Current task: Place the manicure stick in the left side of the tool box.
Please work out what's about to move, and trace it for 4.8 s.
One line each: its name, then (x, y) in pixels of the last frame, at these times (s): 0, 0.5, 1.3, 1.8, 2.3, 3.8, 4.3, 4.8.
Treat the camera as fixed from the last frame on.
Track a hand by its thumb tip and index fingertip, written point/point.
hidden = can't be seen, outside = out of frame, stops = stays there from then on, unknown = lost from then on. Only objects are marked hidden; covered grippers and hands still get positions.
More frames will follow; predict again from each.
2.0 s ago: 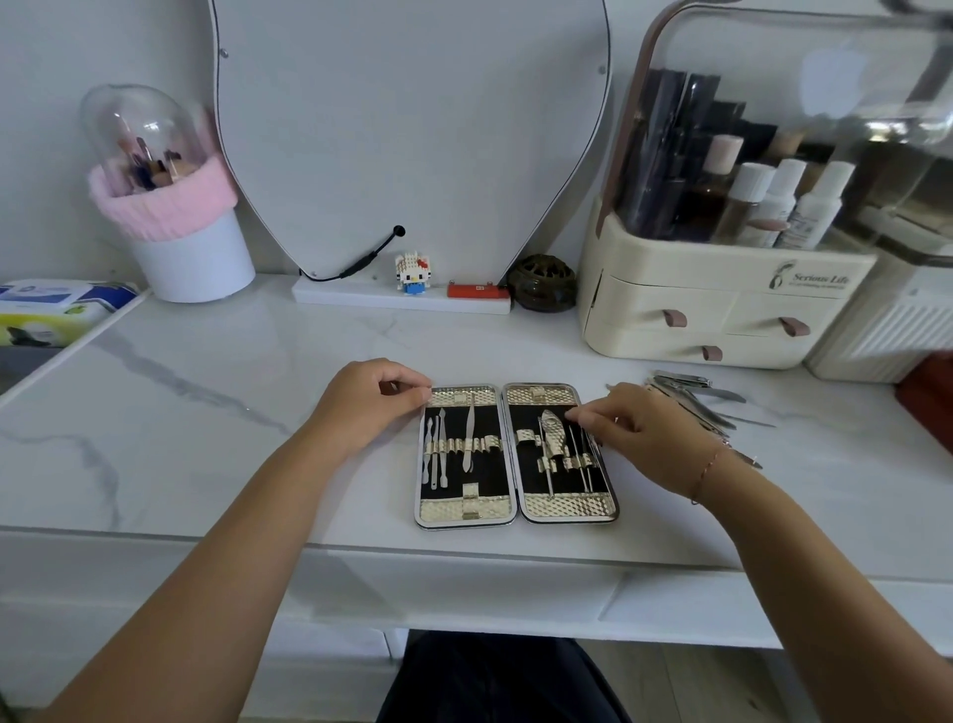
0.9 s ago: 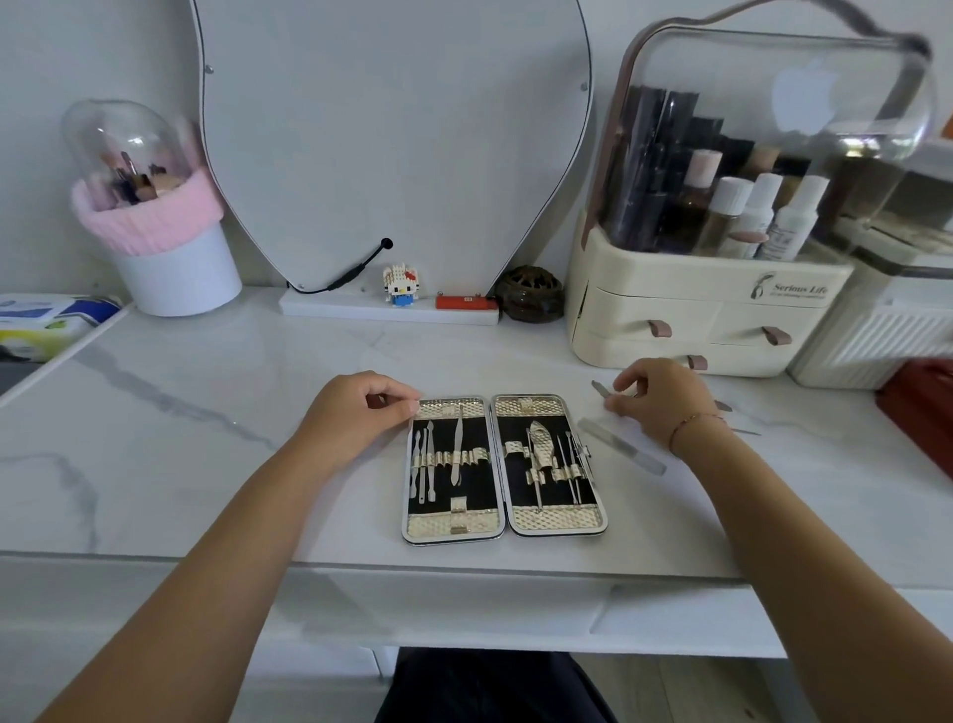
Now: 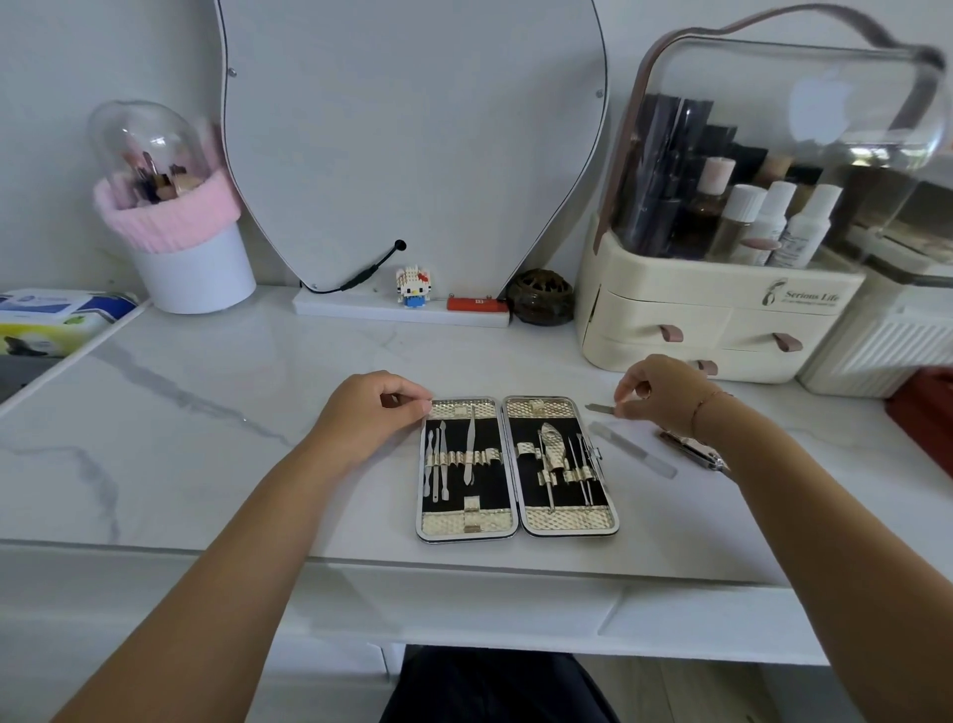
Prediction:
short flat metal manicure stick: (605, 410) (606, 411) (562, 379) (489, 407) (491, 405) (488, 407) stops
right hand: (612, 404)/(615, 402) (610, 409)/(624, 409) (566, 377)/(560, 373) (504, 406)/(504, 406) stops

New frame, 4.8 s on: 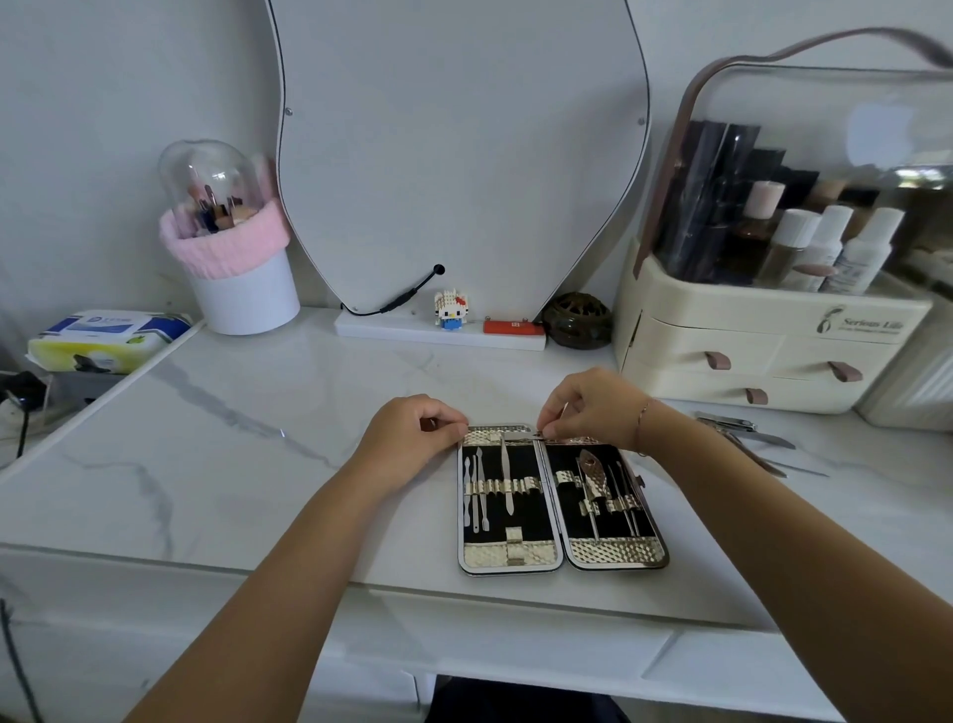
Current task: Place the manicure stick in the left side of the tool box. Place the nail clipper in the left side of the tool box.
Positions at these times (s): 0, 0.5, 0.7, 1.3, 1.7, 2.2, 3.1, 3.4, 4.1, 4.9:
large silver nail clipper: hidden hidden hidden hidden (730, 476) (704, 442) (524, 472) (541, 464) (570, 524) (561, 525)
left hand: (466, 426)/(472, 423) (466, 424)/(474, 422) (467, 425)/(473, 422) (467, 426)/(473, 419) (467, 426)/(475, 421) (502, 405)/(508, 395) (500, 457)/(512, 470) (504, 464)/(521, 482) (513, 562)/(503, 488) (506, 566)/(504, 498)
right hand: (543, 433)/(539, 427) (532, 430)/(530, 429) (525, 432)/(524, 432) (606, 424)/(603, 423) (732, 493)/(742, 482) (704, 441)/(710, 449) (546, 482)/(557, 461) (573, 440)/(567, 439) (612, 468)/(598, 491) (602, 475)/(584, 488)

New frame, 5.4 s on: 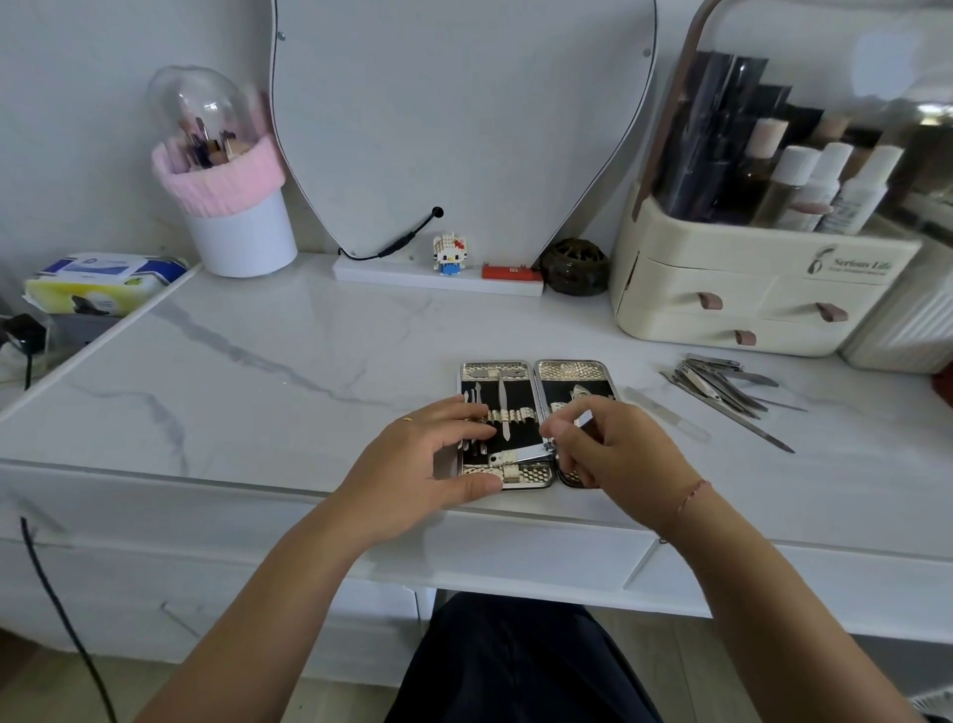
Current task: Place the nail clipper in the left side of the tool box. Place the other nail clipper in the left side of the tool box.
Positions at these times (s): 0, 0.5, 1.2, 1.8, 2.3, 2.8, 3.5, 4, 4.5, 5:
large silver nail clipper: (523, 453) (493, 459) (500, 458) (510, 456) stops
smaller silver nail clipper: hidden hidden hidden hidden (678, 370) (676, 372) (537, 437) (540, 439) (537, 435) (531, 451)
left hand: (504, 483)/(500, 425) (506, 482)/(501, 426) (499, 470)/(497, 432) (492, 456)/(493, 454) (495, 460)/(493, 454) (491, 448)/(492, 444) (534, 446)/(549, 423) (529, 447)/(538, 431) (529, 433)/(537, 430) (533, 418)/(530, 432)
right hand: (552, 417)/(543, 432) (509, 447)/(508, 438) (518, 455)/(526, 454) (603, 409)/(603, 409) (686, 376)/(691, 381) (687, 372)/(692, 389) (542, 444)/(539, 431) (566, 432)/(544, 428) (555, 437)/(544, 440) (552, 451)/(549, 450)

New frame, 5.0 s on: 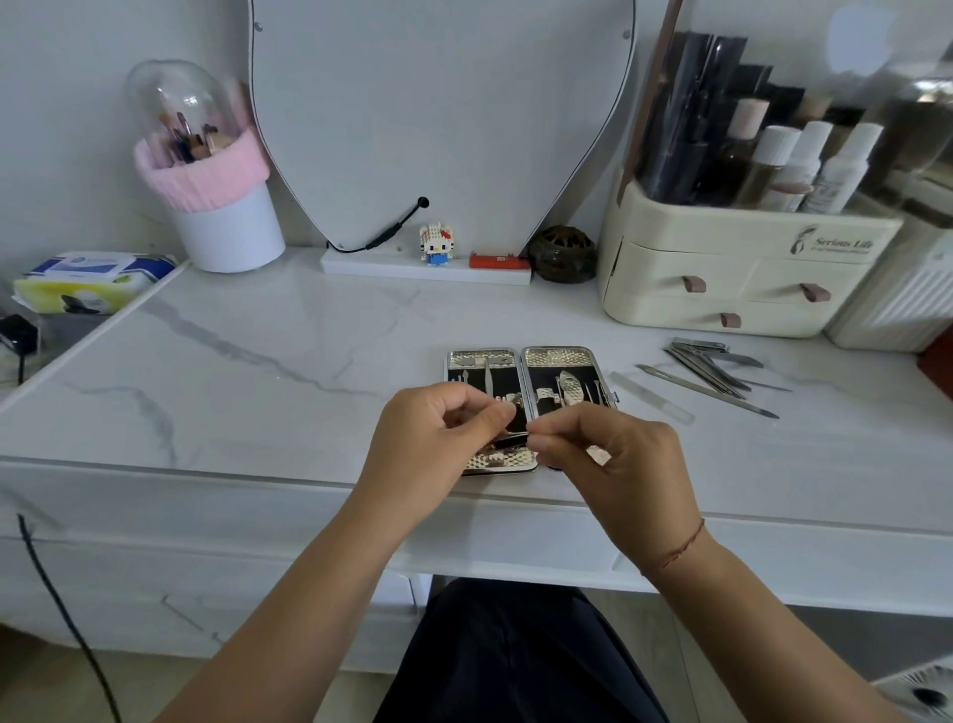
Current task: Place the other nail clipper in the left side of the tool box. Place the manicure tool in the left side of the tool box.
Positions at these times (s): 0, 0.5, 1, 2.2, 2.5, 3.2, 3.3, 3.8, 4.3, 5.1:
smaller silver nail clipper: (514, 435) (503, 439) (468, 449) (496, 457) stops
long flat pointed metal tool: (710, 392) (710, 392) (710, 392) (710, 392) (710, 392) (710, 392) (710, 392) (687, 380) (671, 372) (558, 342)
left hand: (513, 402)/(511, 416) (479, 429)/(486, 418) (443, 437)/(448, 424) (483, 446)/(488, 431) (494, 445)/(490, 447) (494, 453)/(489, 444) (494, 453)/(491, 442) (453, 368)/(455, 357) (448, 340)/(448, 337) (453, 343)/(454, 341)
right hand: (533, 434)/(529, 432) (534, 439)/(536, 442) (516, 436)/(517, 424) (529, 457)/(532, 423) (528, 458)/(532, 423) (487, 422)/(497, 436) (507, 431)/(515, 447) (631, 389)/(629, 387) (670, 379)/(676, 380) (557, 310)/(552, 279)

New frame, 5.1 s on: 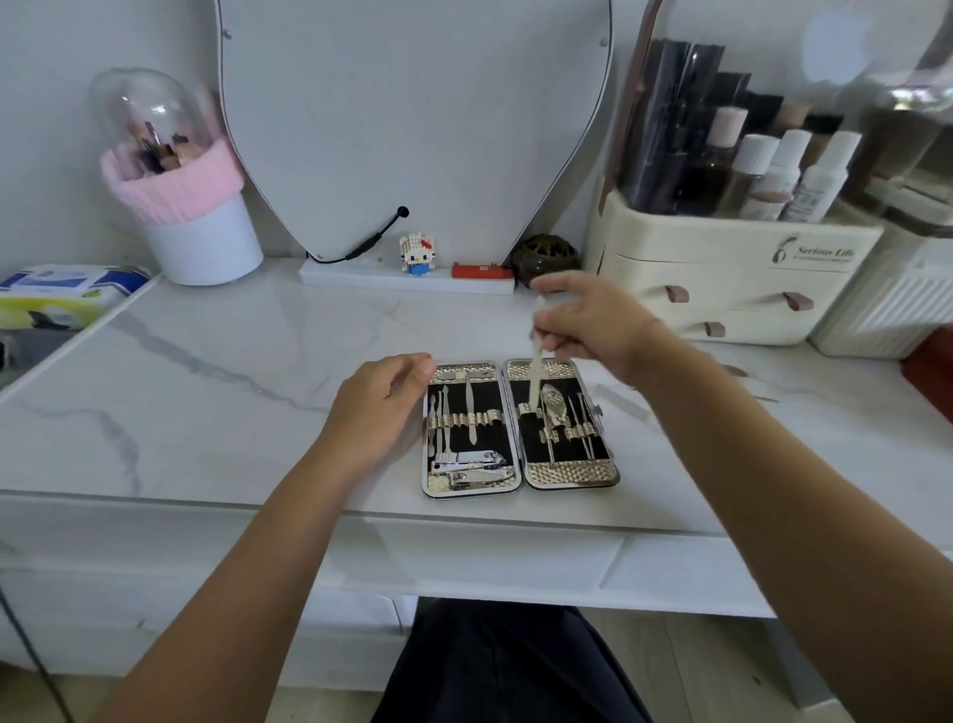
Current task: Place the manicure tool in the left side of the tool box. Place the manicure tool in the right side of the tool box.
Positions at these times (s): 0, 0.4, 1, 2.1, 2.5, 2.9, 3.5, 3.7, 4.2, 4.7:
long flat pointed metal tool: (536, 358) (495, 364) (493, 413) (496, 421) stops
translucent glass nail file: (634, 412) (634, 412) (634, 412) (634, 412) (635, 412) (564, 360) (524, 408) (529, 418) stops
right hand: (536, 323)/(532, 291) (494, 336)/(491, 314) (479, 358)/(473, 358) (626, 388)/(631, 385) (613, 412)/(626, 410) (562, 360)/(555, 329) (513, 368)/(512, 358) (512, 378)/(512, 378) (655, 353)/(657, 354) (670, 379)/(679, 388)

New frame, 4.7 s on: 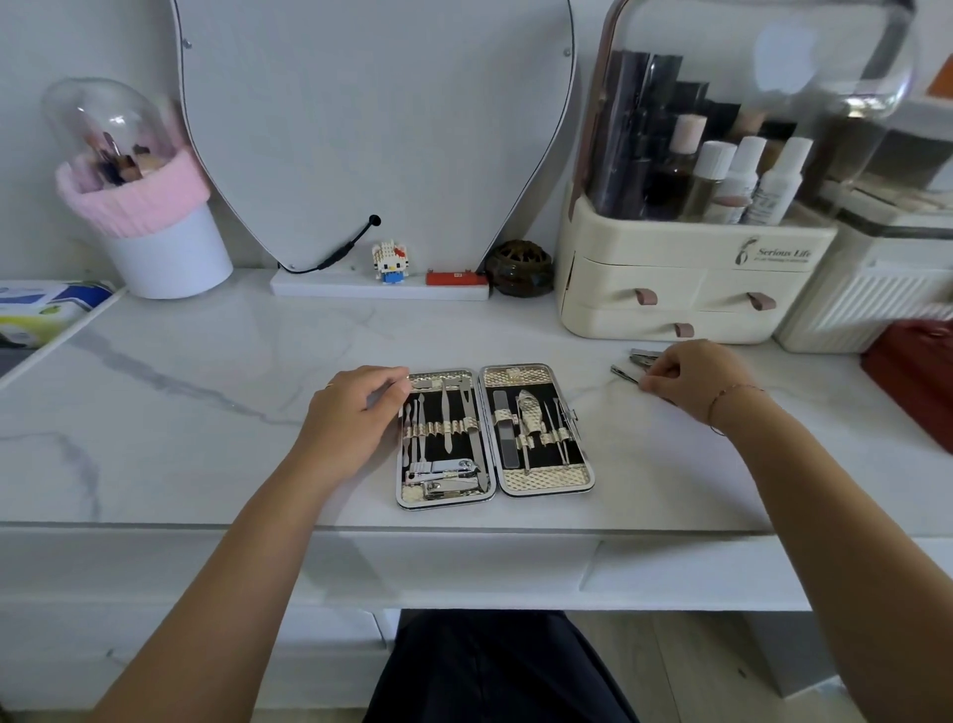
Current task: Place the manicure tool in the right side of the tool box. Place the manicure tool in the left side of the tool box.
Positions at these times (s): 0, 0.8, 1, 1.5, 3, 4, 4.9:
slim metal manicure tool: (633, 379) (474, 371) (438, 380) (435, 412) (433, 430) stops
slim metal manicure tool: hidden hidden (640, 389) (640, 389) (625, 379) (509, 361) (442, 395)
right hand: (643, 380)/(653, 389) (472, 370)/(463, 335) (434, 369)/(431, 343) (423, 373)/(423, 369) (631, 382)/(641, 385) (507, 350)/(501, 319) (435, 360)/(442, 348)

